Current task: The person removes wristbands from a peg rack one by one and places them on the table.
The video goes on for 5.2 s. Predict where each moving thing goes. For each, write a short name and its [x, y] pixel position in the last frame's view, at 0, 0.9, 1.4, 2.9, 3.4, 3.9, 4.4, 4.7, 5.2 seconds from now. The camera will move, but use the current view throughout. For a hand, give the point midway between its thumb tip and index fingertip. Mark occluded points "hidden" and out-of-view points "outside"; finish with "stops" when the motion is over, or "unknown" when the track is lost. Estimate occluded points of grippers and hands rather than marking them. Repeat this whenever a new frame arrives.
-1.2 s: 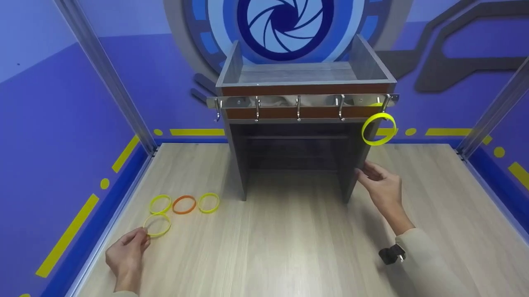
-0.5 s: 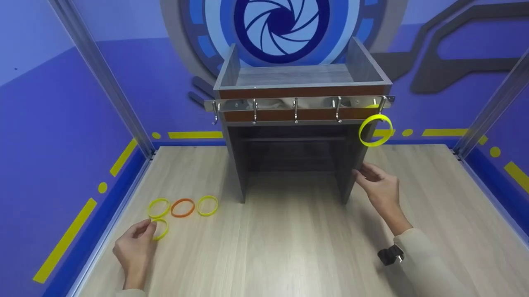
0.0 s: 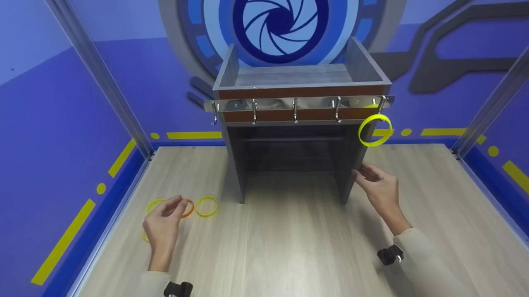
yellow wristband: [375, 130] [375, 130] [375, 130] [375, 130] [376, 131] [376, 131] [381, 129] [378, 131] [354, 141]
left hand: [187, 201] [243, 175] [271, 168] [349, 142] [363, 137] [366, 135] [367, 130] [363, 132] [339, 143]

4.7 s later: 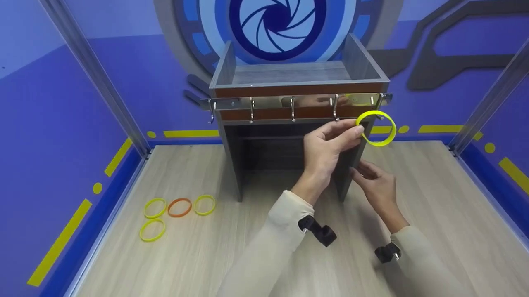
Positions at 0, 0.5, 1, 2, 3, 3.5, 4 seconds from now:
yellow wristband: [376, 129] [352, 138] [302, 148] [223, 174] [182, 214] [180, 226] [179, 231]
left hand: [362, 130] [338, 141] [290, 152] [213, 179] [173, 218] [172, 229] [170, 236]

